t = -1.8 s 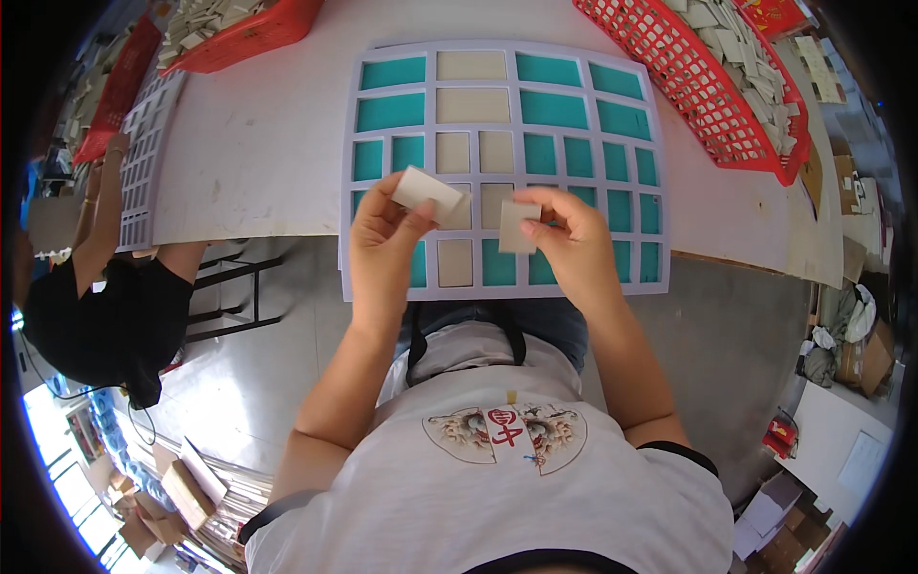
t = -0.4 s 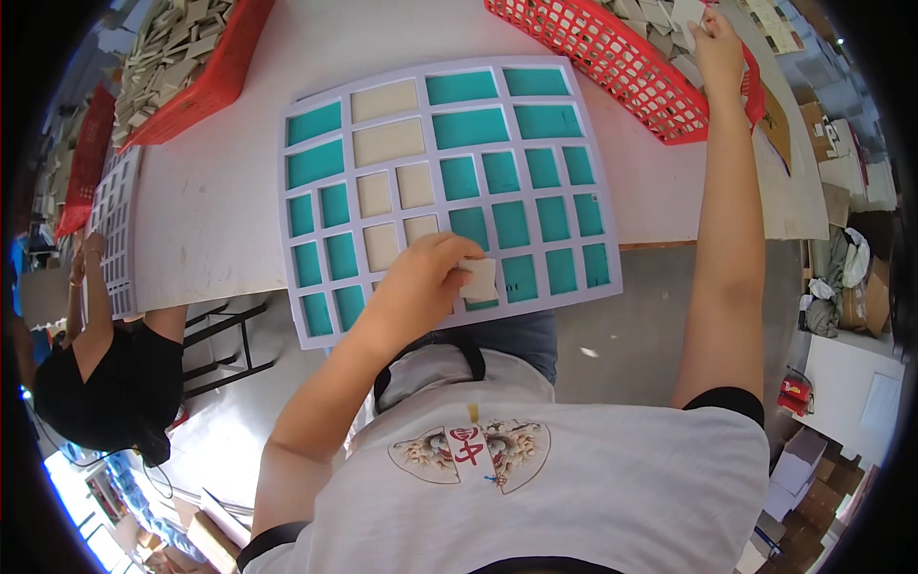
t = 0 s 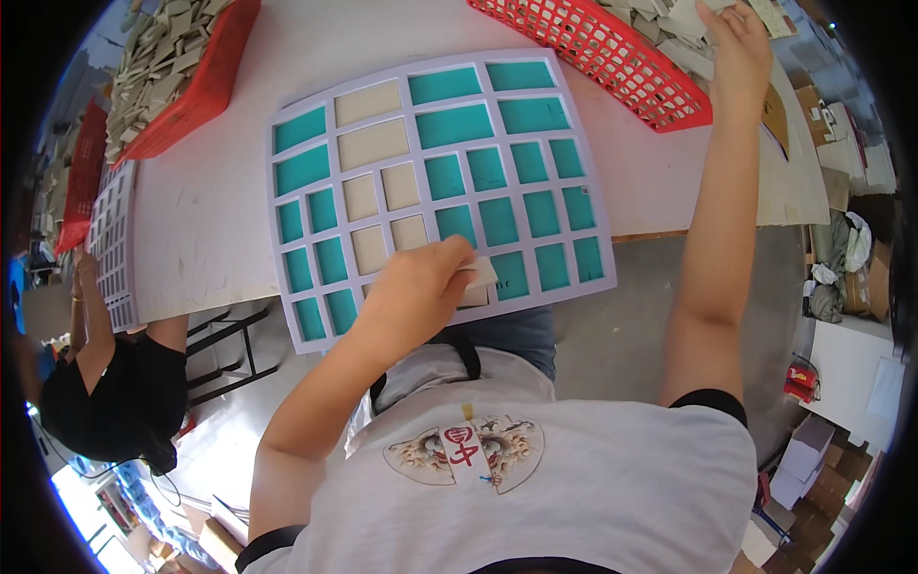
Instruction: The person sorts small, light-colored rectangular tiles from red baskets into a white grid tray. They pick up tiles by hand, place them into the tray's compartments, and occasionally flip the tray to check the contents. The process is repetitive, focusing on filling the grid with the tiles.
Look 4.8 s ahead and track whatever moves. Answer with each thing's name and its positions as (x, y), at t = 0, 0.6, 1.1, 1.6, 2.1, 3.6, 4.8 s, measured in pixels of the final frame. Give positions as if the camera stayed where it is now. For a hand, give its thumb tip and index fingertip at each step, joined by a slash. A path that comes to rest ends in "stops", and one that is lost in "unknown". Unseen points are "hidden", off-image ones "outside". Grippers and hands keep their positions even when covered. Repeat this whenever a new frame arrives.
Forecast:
few small beige tiles: (478, 274) (481, 272) (506, 281) (513, 275) (505, 263) stops
few small beige tiles: (713, 7) (556, 242) (547, 263) (553, 259) (593, 230) (580, 250) (580, 250)
left hand: (462, 273)/(465, 261) (469, 262)/(462, 256) (491, 268)/(490, 254) (503, 296)/(512, 258) (506, 319)/(522, 265) (532, 279)/(574, 225) (706, 194)/(713, 194)
right hand: (700, 8)/outside (565, 249)/(559, 229) (565, 254)/(557, 236) (569, 248)/(554, 233) (608, 231)/(599, 218) (642, 377)/(644, 373) (508, 330)/(503, 337)

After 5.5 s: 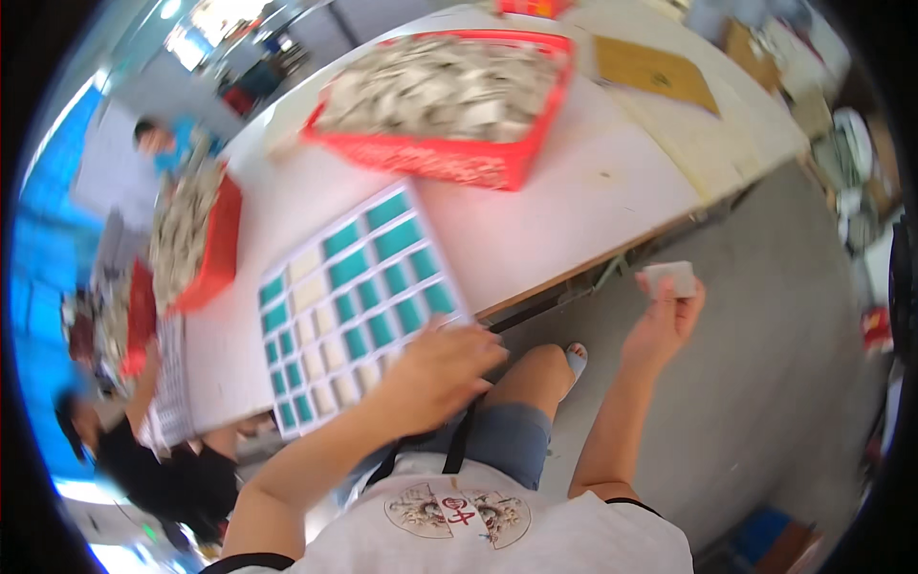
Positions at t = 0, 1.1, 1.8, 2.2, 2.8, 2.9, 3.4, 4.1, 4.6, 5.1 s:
white grid tray with black logo: (169, 383) (169, 383) (169, 383) (246, 385) (292, 358) (326, 341) (374, 306) (354, 314) (362, 311) (362, 311)
small beige tile: (668, 280) (470, 268) (447, 245) (277, 365) (287, 335) (335, 308) (440, 244) (297, 394) (323, 392) (315, 392)
left hand: (478, 386)/(502, 348) (291, 379)/(275, 352) (277, 432)/(273, 425) (256, 462)/(262, 454) (236, 473)/(238, 454) (239, 466)/(242, 448) (290, 427)/(283, 410) (299, 428)/(263, 396) (333, 421)/(289, 376) (338, 422)/(325, 385)
right hand: (663, 274)/(669, 268) (470, 270)/(472, 262) (447, 247)/(451, 239) (273, 368)/(275, 365) (282, 338)/(285, 333) (336, 309)/(338, 301) (444, 244)/(444, 229) (301, 384)/(296, 376) (340, 395)/(335, 385) (444, 77)/(457, 44)

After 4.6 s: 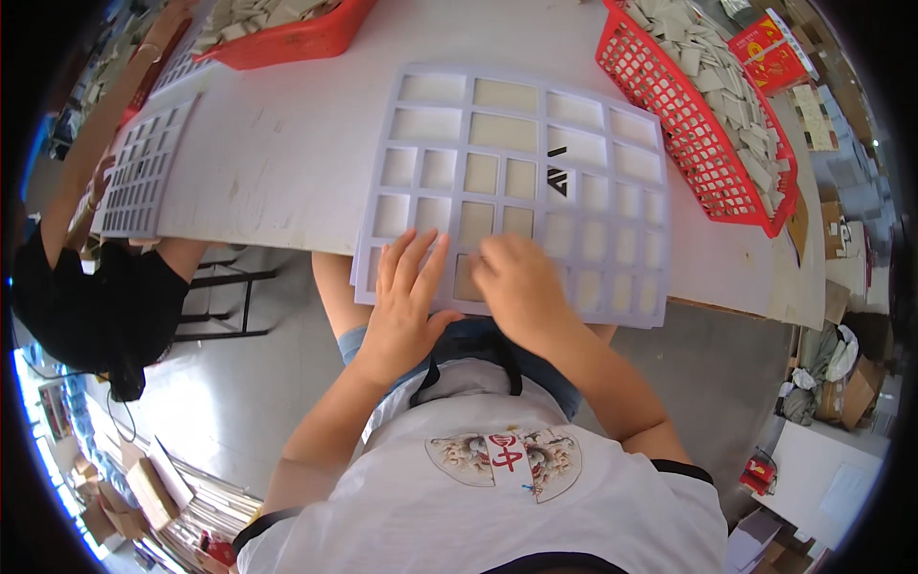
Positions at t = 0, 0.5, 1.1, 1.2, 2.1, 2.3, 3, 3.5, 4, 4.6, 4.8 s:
red perforated basket of tiles: (700, 108) (700, 108) (700, 108) (700, 108) (654, 16) (595, 17) (566, 1) (576, 46) stops
few small beige tiles: hidden hidden (737, 99) (755, 117) (797, 81) (731, 37) (693, 30) (625, 83) (522, 262) (599, 259) (661, 245)
small beige tile: hidden hidden hidden hidden hidden hidden hidden hidden hidden (519, 185) (556, 274)
left hand: (450, 314)/(442, 236) (460, 319)/(482, 271) (520, 167)/(551, 123) (570, 49)/(563, 14) outside outside outside outside outside (502, 187)/(510, 166) (548, 258)/(564, 239)
right hand: (478, 287)/(479, 272) (732, 97)/(751, 86) (732, 116)/(742, 85) (750, 141)/(766, 117) (794, 85)/(788, 81) (724, 38)/(720, 36) (691, 29)/(688, 26) (616, 91)/(616, 76) (517, 272)/(515, 260) (579, 270)/(582, 237) (653, 243)/(657, 224)

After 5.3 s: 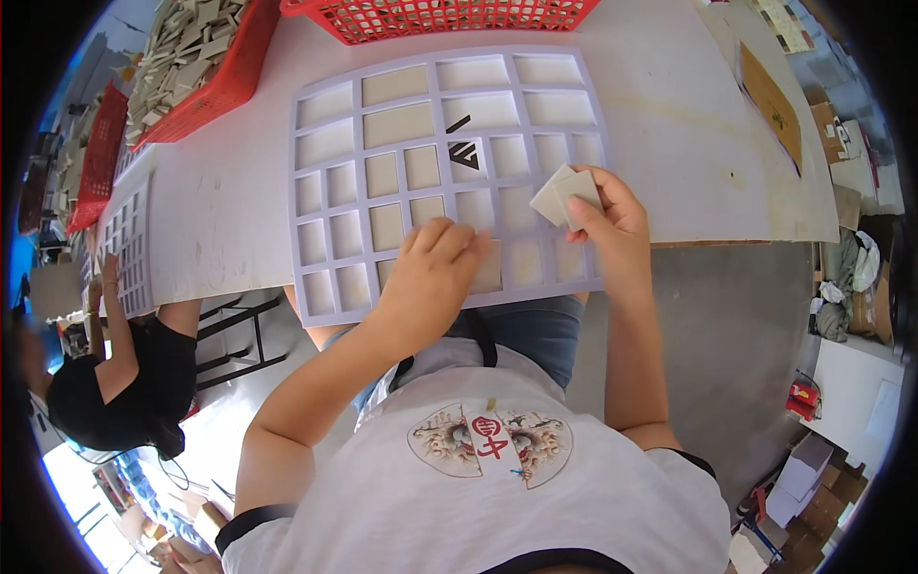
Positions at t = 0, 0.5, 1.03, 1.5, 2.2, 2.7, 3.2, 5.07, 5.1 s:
few small beige tiles: (565, 197) (533, 207) (573, 249) (573, 258) stops
small beige tile: hidden hidden hidden hidden hidden hidden (618, 186) (615, 257) (615, 257)
left hand: (462, 271)/(488, 245) (481, 254)/(487, 203) (525, 257)/(526, 235) (522, 264)/(526, 247) (521, 303)/(528, 272) (430, 275)/(431, 230) (394, 248)/(389, 214) (263, 213)/(248, 200) (263, 213)/(248, 200)
right hand: (574, 198)/(571, 171) (539, 217)/(537, 185) (587, 239)/(587, 221) (592, 252)/(589, 240) (593, 169)/(593, 143) outside (634, 181)/(629, 162) (686, 167)/(688, 157) (686, 168)/(688, 158)

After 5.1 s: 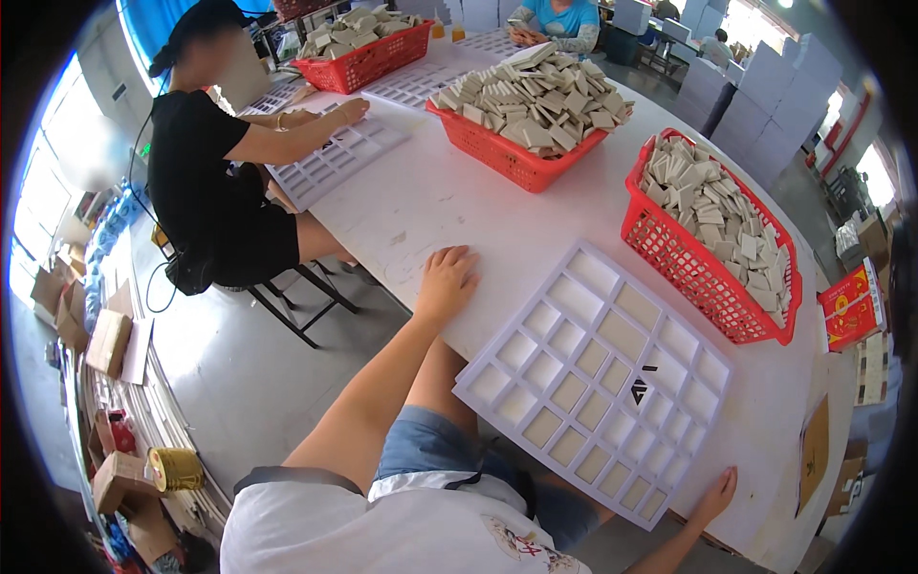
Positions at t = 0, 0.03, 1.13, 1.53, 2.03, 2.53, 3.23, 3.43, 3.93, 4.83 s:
white grid tray with black logo: (337, 155) (337, 155) (337, 155) (337, 155) (401, 221) (407, 223) (539, 332) (607, 375) (609, 389) (609, 389)
left hand: (476, 277)/(476, 256) (476, 277)/(475, 256) (537, 177)/(524, 134) (425, 262)/(424, 258) (349, 287)/(341, 289) (365, 283)/(371, 287) (316, 306)/(358, 301) (426, 336)/(443, 343) (615, 211)/(612, 196) (688, 174)/(688, 146)
right hand: (727, 474)/(733, 468) (727, 474)/(732, 468) (730, 473)/(732, 468) (726, 477)/(729, 471) (668, 262)/(683, 245) (433, 279)/(444, 291) (657, 434)/(678, 394) (690, 481)/(710, 449) (747, 282)/(753, 275) (709, 221)/(703, 192)

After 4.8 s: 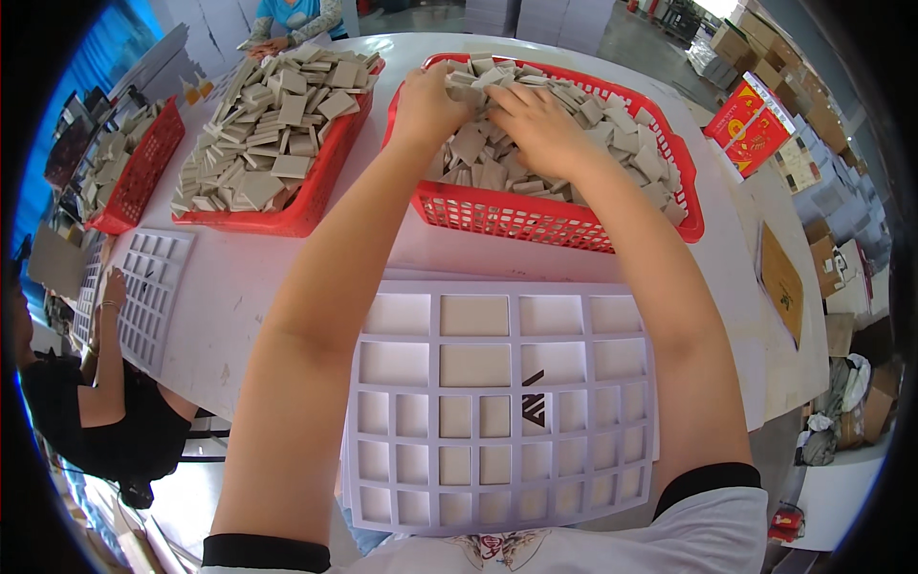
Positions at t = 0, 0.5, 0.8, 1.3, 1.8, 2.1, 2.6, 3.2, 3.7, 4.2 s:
stack of beige tiles: (463, 92) (396, 110) (408, 160) (386, 259) (359, 460) (369, 486) (412, 501) (427, 523) (466, 521) (465, 525)
small beige tile: hidden hidden (545, 105) (580, 148) (612, 156) (459, 491) (458, 507) (458, 507) hidden hidden
small beige tile: hidden hidden hidden hidden hidden hidden hidden hidden (506, 527) (532, 499)
left hand: (465, 105)/(450, 70) (367, 86)/(389, 80) (387, 146)/(406, 132) (358, 245)/(393, 225) (348, 460)/(367, 427) (371, 492)/(370, 456) (434, 516)/(422, 481) (417, 530)/(436, 482) (486, 535)/(485, 503) (475, 533)/(480, 488)
right hand: (522, 145)/(495, 115) (517, 124)/(510, 102) (548, 109)/(560, 106) (585, 145)/(595, 131) (620, 142)/(628, 132) (468, 482)/(466, 474) (468, 517)/(466, 501) (503, 494)/(502, 481) (511, 527)/(511, 511) (545, 491)/(543, 480)

